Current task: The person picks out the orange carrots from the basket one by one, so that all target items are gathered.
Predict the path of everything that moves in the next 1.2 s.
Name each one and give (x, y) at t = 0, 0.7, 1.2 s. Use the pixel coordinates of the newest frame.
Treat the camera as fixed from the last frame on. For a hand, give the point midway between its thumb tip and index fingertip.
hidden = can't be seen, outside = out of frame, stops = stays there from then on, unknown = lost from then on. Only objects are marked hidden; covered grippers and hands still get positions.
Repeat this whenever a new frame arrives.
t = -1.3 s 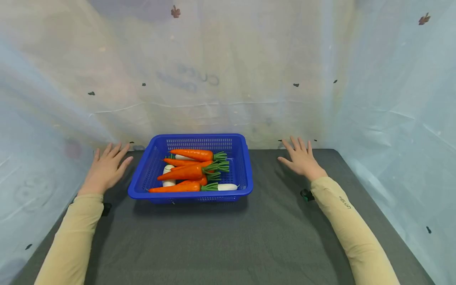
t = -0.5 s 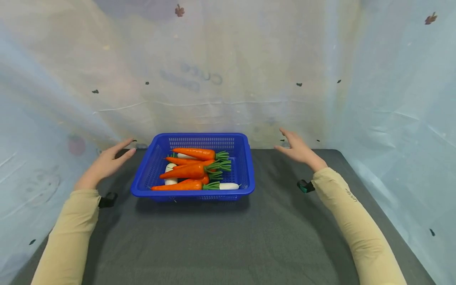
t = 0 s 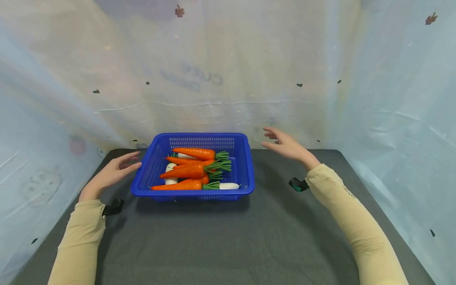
right hand: (260, 136) (222, 144) (204, 143)

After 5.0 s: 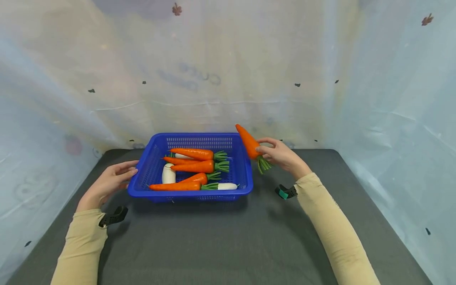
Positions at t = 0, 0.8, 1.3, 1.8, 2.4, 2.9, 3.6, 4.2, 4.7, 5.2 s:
orange carrot: (249, 142) (267, 162) stops
right hand: (253, 146) (270, 164) (268, 165) (266, 167) (271, 151) (244, 133) (198, 150) (186, 166) (181, 175) (185, 180)

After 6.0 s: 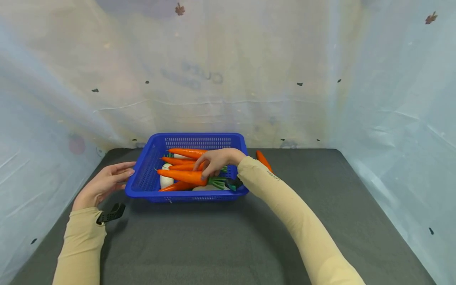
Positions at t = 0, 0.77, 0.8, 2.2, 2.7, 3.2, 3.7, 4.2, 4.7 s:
orange carrot: (188, 177) (216, 137) (218, 137) (283, 157) (279, 164) (276, 166) stops
right hand: (193, 175) (221, 145) (223, 145) (286, 163) (283, 170) (280, 170) (280, 170) (283, 169) (281, 145)

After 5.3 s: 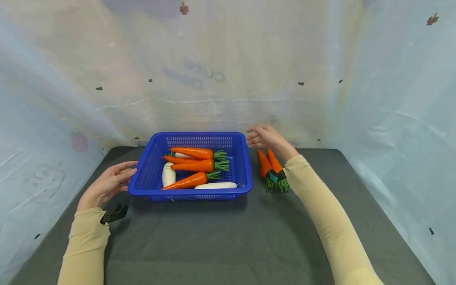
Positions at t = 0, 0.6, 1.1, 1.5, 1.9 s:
right hand: (246, 129) (215, 134) (207, 137) (205, 138) (203, 142)

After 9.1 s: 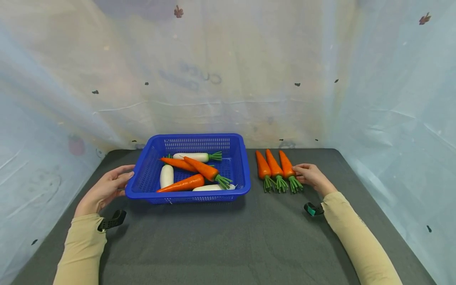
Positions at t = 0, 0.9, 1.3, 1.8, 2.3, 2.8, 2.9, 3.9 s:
right hand: (291, 168) (293, 150) (275, 138) (243, 135) (217, 143) (207, 155) (206, 157) (201, 168)

